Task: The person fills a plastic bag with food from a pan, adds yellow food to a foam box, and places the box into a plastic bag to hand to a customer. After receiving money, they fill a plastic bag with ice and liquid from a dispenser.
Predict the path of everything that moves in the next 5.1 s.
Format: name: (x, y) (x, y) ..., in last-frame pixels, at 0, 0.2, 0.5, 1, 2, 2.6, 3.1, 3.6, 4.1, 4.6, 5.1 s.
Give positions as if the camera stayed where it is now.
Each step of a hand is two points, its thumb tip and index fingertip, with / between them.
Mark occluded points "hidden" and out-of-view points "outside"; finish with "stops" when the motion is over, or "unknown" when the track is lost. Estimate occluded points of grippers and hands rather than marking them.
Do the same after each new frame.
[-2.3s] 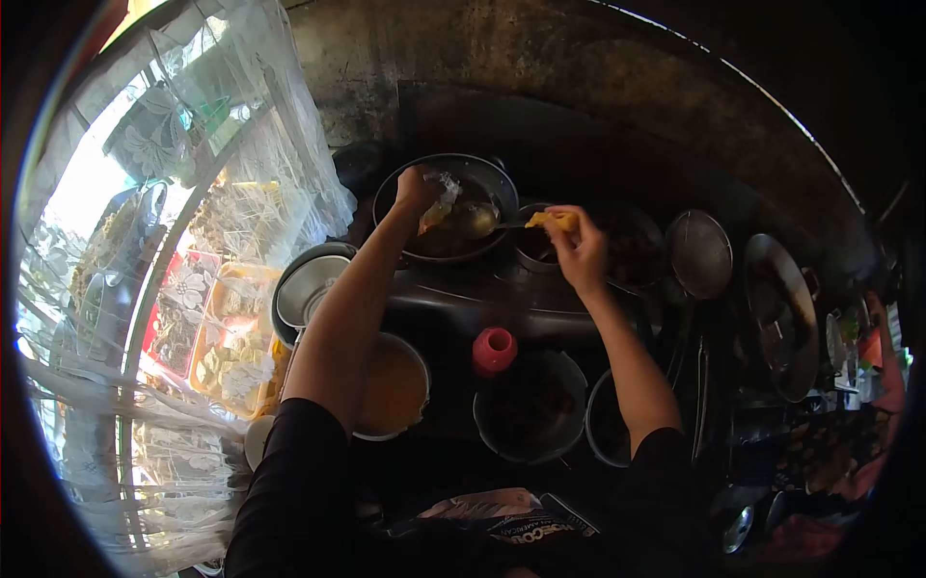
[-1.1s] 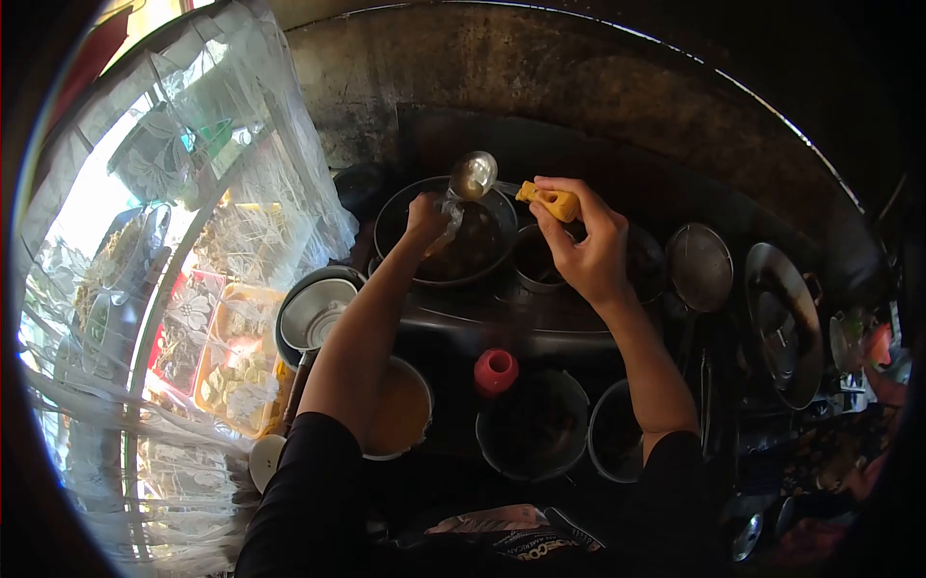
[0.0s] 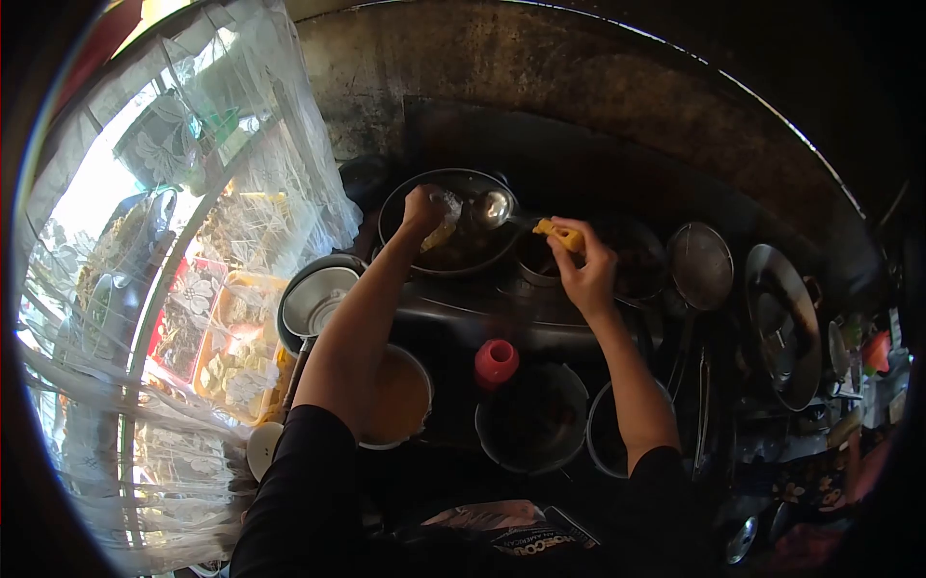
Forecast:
metal ladle with yellow handle: (525, 223) (535, 204) (521, 206) (495, 245) (539, 431) hidden hidden hidden hidden hidden hidden
small clear plastic bag of broth: (443, 220) (443, 221) (445, 219) (440, 208) outside outside hidden hidden hidden hidden hidden
left hand: (441, 205)/(439, 192) (444, 208)/(443, 195) (446, 205)/(444, 189) (441, 187)/(440, 172) (560, 573)/(575, 568) outside unknown
right hand: (554, 240)/(561, 225) (566, 221)/(572, 203) (547, 248)/(551, 222) (515, 262)/(520, 246) outside unknown

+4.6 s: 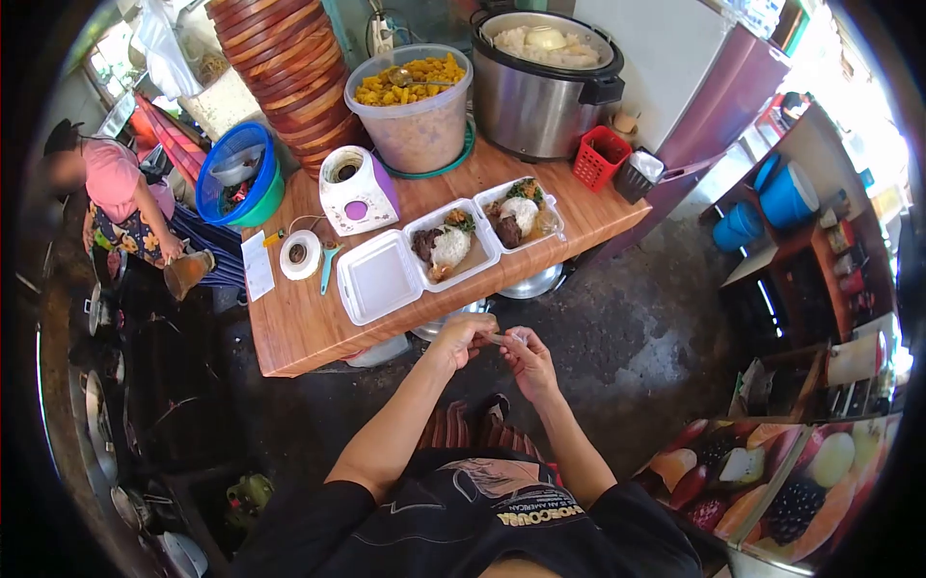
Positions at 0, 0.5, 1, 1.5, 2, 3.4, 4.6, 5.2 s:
small clear plastic bag of broth: (492, 340) (470, 276) (473, 255) (487, 311) (488, 289) (467, 232) stops
metal serving spoon: (415, 78) (415, 78) (415, 78) (415, 78) (415, 78) (394, 53) stops
left hand: (493, 321)/(494, 320) (457, 269)/(461, 259) (471, 249)/(475, 237) (477, 298)/(473, 298) (485, 287)/(482, 288) (461, 231)/(456, 208) (378, 272)/(366, 258) (370, 293)/(360, 283)
right hand: (513, 337)/(510, 333) (481, 266)/(481, 259) (484, 238)/(490, 201) (490, 298)/(488, 307) (491, 283)/(495, 285) (434, 74)/(437, 67) (420, 55)/(410, 58) (411, 52)/(414, 55)

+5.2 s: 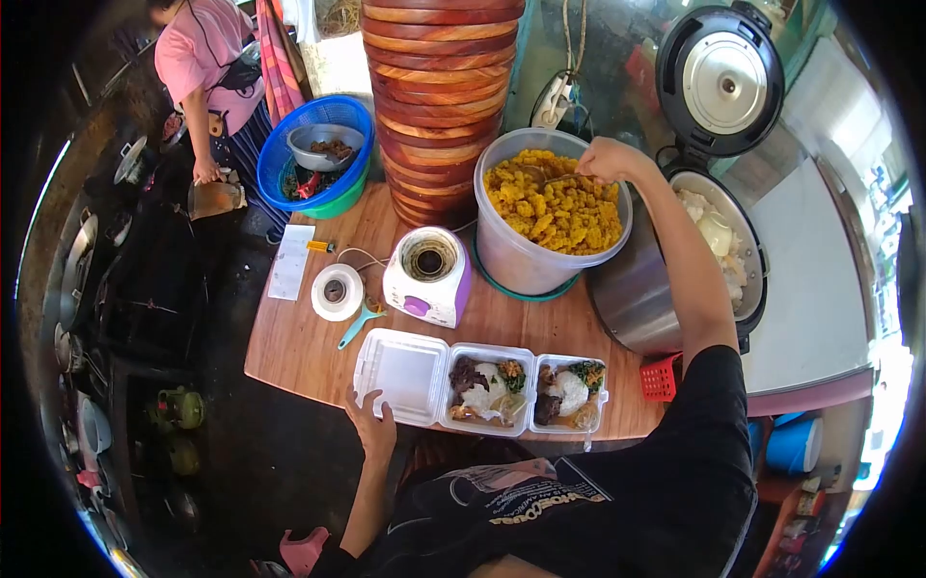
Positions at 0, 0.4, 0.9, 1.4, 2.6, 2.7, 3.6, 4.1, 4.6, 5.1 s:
metal serving spoon: (560, 178) (559, 177) (547, 178) (577, 171) (502, 377) (501, 377) (554, 204) (556, 177) (567, 196) (571, 178)
left hand: (385, 407)/(380, 393) (395, 401)/(390, 388) (387, 411)/(382, 400) (388, 406)/(384, 394) (456, 390)/(455, 380) (456, 391)/(455, 380) (429, 398)/(428, 384) (411, 394)/(411, 384) (404, 381)/(408, 374) (404, 394)/(409, 390)
right hand: (584, 172)/(585, 176) (580, 181)/(571, 173) (577, 177)/(570, 174) (610, 172)/(605, 175) (545, 395)/(535, 382) (544, 396)/(535, 382) (581, 213)/(574, 207) (590, 185)/(581, 181) (587, 196)/(578, 197) (600, 184)/(593, 188)

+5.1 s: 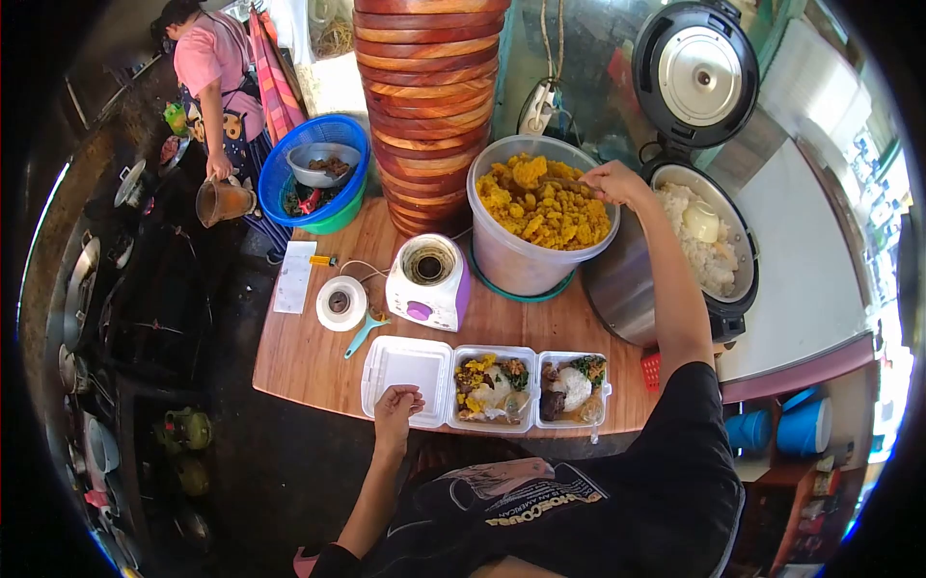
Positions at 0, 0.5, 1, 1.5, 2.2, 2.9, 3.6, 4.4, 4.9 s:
metal serving spoon: (557, 178) (561, 193) (545, 193) (564, 193) (624, 323) (595, 400) (610, 392) (547, 197) (547, 197)
left hand: (411, 394)/(416, 390) (429, 392)/(434, 389) (433, 399)/(439, 396) (420, 393)/(425, 390) (505, 373)/(508, 369) (553, 390)/(557, 377) (515, 366)/(519, 356) (373, 407)/(362, 396) (374, 414)/(360, 402)
right hand: (585, 182)/(579, 186) (604, 194)/(596, 198) (568, 198)/(570, 197) (585, 189)/(580, 194) (676, 336)/(667, 335) (619, 438)/(618, 424) (642, 422)/(634, 418) (699, 370)/(696, 360) (716, 391)/(721, 388)

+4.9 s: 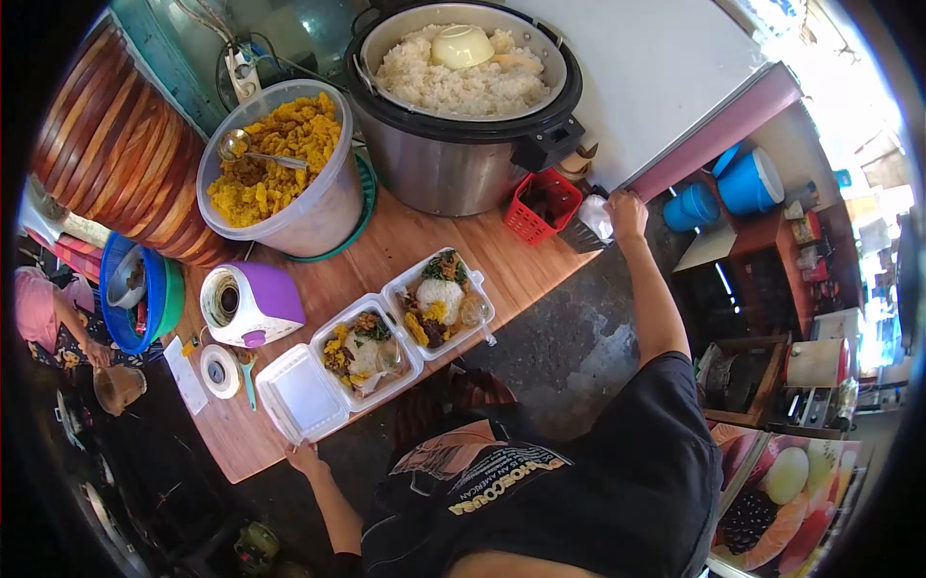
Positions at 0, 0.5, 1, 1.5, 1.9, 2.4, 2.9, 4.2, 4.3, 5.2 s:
white foam clamshell box: (337, 373) (325, 375) (350, 359) (359, 355) (365, 352) (369, 348) (325, 379) (323, 391) stops
thin clear plastic glove: (598, 215) (628, 179) (372, 351) (380, 321) hidden hidden hidden hidden hidden hidden
thin clear plastic glove: hidden hidden hidden hidden hidden hidden hidden (596, 217) (597, 215) (491, 247)
left hand: (307, 438)/(293, 436) (301, 448)/(282, 449) (380, 416)/(325, 393) (343, 383)/(326, 380) (356, 374)/(338, 373) (343, 366)/(353, 362) (307, 405)/(318, 392) (305, 398)/(285, 396) (317, 391)/(304, 389) (485, 351)/(419, 332)
right hand: (609, 207)/(613, 201) (664, 185)/(658, 184) (390, 338)/(382, 317) (385, 358)/(373, 352) (398, 322)/(398, 318) (397, 320)/(397, 307) (339, 340)/(341, 338) (609, 205)/(607, 194) (608, 206)/(607, 198) (517, 272)/(512, 267)

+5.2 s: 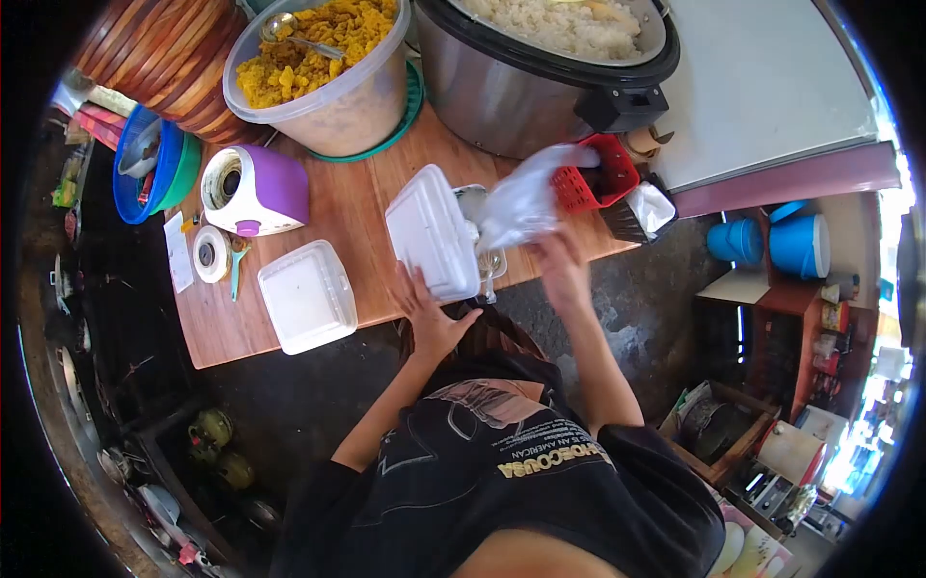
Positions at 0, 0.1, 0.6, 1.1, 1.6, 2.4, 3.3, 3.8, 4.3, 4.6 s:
thin clear plastic glove: (524, 198) (496, 197) hidden hidden hidden hidden hidden hidden hidden hidden
left hand: (481, 309)/(416, 266) (492, 301)/(429, 263) (475, 274)/(454, 243) (484, 283)/(463, 246) (478, 293)/(464, 252) (456, 299)/(453, 260) (168, 381)/(159, 373) (100, 269)/(91, 259) (74, 169)/(74, 160) (50, 159)/(57, 149)
right hand: (544, 235)/(540, 228) (504, 235)/(502, 229) (493, 240)/(490, 226) (515, 237)/(511, 222) (525, 228)/(513, 224) (511, 228)/(508, 227) unknown

